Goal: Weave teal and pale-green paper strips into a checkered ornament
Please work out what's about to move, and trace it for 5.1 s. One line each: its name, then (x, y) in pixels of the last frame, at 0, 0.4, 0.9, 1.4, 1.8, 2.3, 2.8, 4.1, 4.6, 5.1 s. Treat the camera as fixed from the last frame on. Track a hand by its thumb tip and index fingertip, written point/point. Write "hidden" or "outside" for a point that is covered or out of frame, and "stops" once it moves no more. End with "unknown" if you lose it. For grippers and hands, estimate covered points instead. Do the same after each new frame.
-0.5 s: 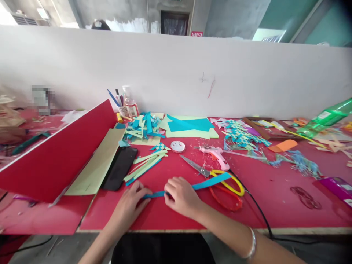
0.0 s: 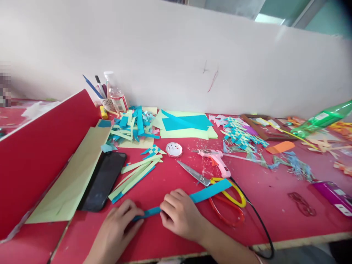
long teal paper strip: (179, 203) (181, 207) (184, 209) (186, 209) (184, 208) (183, 208) (181, 209) (166, 207) (162, 207) (160, 207)
left hand: (140, 218)/(143, 218) (144, 214)/(146, 210) (159, 209)/(155, 211) (160, 208)/(155, 209) (159, 206)/(155, 208) (142, 207)/(139, 208) (135, 206)/(139, 204) (163, 256)/(162, 212) (175, 256)/(171, 212) (177, 252)/(172, 209)
right hand: (164, 211)/(165, 215) (171, 211)/(170, 214) (173, 208)/(174, 212) (173, 207)/(176, 210) (178, 205)/(183, 210) (178, 205)/(183, 209) (178, 204)/(183, 209) (181, 203)/(185, 208) (182, 205)/(187, 208) (190, 203)/(195, 207)

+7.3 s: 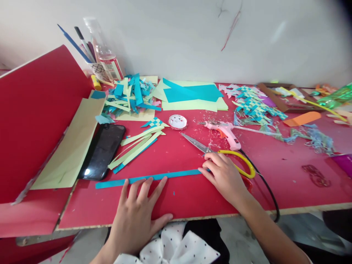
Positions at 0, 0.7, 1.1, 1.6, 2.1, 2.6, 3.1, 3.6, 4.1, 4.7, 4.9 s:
long teal paper strip: (155, 177) (155, 177) (154, 177) (155, 177) (156, 177) (156, 177) (155, 177) (160, 176) (166, 175) (163, 175) (153, 170)
left hand: (168, 210)/(166, 177) (168, 209)/(166, 177) (168, 210)/(165, 177) (169, 210)/(166, 178) (167, 212)/(162, 179) (145, 215)/(142, 182) (130, 213)/(127, 181) (127, 212)/(125, 182) (135, 191)/(138, 177) (154, 176)/(161, 167) (164, 174)/(166, 166)
right hand: (201, 167)/(204, 170) (208, 168)/(211, 170) (209, 166)/(211, 167) (175, 195)/(169, 176) (178, 192)/(170, 176) (178, 192)/(171, 177) (193, 179)/(181, 176) (205, 182)/(195, 171) (205, 172)/(202, 168) (188, 169)/(182, 171) (184, 164)/(183, 169)

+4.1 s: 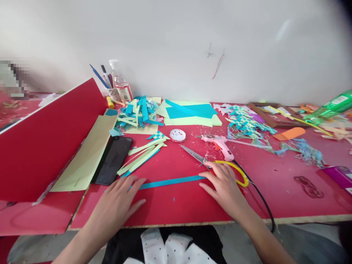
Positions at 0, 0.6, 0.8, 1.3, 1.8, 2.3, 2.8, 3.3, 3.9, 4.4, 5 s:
long teal paper strip: (168, 182) (165, 181) (157, 175) (159, 178) (145, 173) (143, 173) (164, 165) (180, 165) (182, 174) (151, 167) (146, 168)
left hand: (140, 196)/(143, 183) (157, 180)/(163, 173) (166, 178)/(168, 173) (171, 173)/(164, 186) (153, 170)/(144, 182) (164, 174)/(166, 178) (143, 160)/(140, 166) (153, 154)/(156, 137) (178, 174)/(172, 180) (150, 166)/(144, 175) (166, 160)/(162, 167)
right hand: (203, 180)/(200, 176) (186, 175)/(182, 178) (183, 170)/(182, 176) (183, 171)/(183, 176) (218, 156)/(216, 160) (178, 173)/(181, 182) (192, 164)/(199, 175) (202, 164)/(197, 170) (185, 171)/(186, 178) (217, 149)/(217, 154) (175, 164)/(180, 171)

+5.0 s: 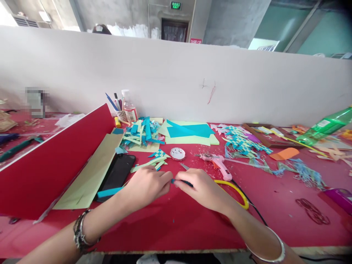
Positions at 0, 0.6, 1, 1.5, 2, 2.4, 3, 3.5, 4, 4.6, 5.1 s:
long teal paper strip: (149, 186) (178, 182) (175, 189) (132, 185) (150, 187) (199, 169) (174, 182) (151, 178) (176, 177) (175, 169) (186, 181)
left hand: (168, 178)/(163, 185) (147, 169)/(149, 165) (173, 188)/(168, 198) (146, 182)/(138, 192) (163, 182)/(164, 188) (128, 166)/(125, 172) (178, 183)/(168, 189) (153, 178)/(146, 189) (154, 168)/(148, 177) (167, 141)/(168, 146) (193, 158)/(192, 163)
right hand: (176, 182)/(180, 189) (200, 181)/(198, 187) (185, 186)/(186, 194) (216, 172)/(215, 177) (175, 185)/(177, 191) (211, 173)/(211, 181) (190, 181)/(188, 187) (215, 181)/(218, 188) (193, 181)/(196, 190) (180, 176)/(181, 187) (186, 131)/(189, 139)

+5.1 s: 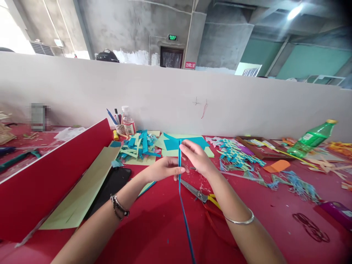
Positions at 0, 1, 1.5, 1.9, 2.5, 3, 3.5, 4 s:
long teal paper strip: (180, 194) (166, 201) (169, 202) (171, 199) (171, 197) (172, 193) (164, 190) (169, 185)
left hand: (186, 171)/(186, 176) (175, 151)/(170, 160) (175, 151)/(170, 161) (176, 151)/(172, 161) (176, 152)/(174, 164) stops
right hand: (179, 145)/(183, 153) (174, 153)/(178, 161) (174, 154)/(178, 162) (176, 150)/(179, 159) stops

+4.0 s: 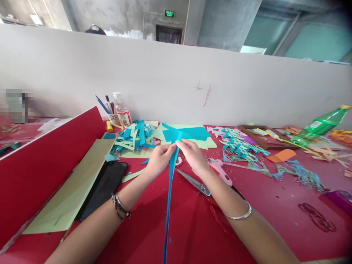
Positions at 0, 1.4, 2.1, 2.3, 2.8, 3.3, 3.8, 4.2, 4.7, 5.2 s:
long teal paper strip: (171, 180) (171, 167) (174, 161) (174, 160) (175, 156) (173, 152) (172, 150) (175, 149) (178, 146) (175, 146)
left hand: (178, 144)/(178, 158) (178, 144)/(179, 160) (179, 145)/(179, 160) (177, 145)/(175, 159) (178, 144)/(179, 160) (174, 142)/(169, 157) (173, 142)/(167, 155) (175, 144)/(168, 157) (177, 144)/(174, 159) (174, 142)/(173, 159)

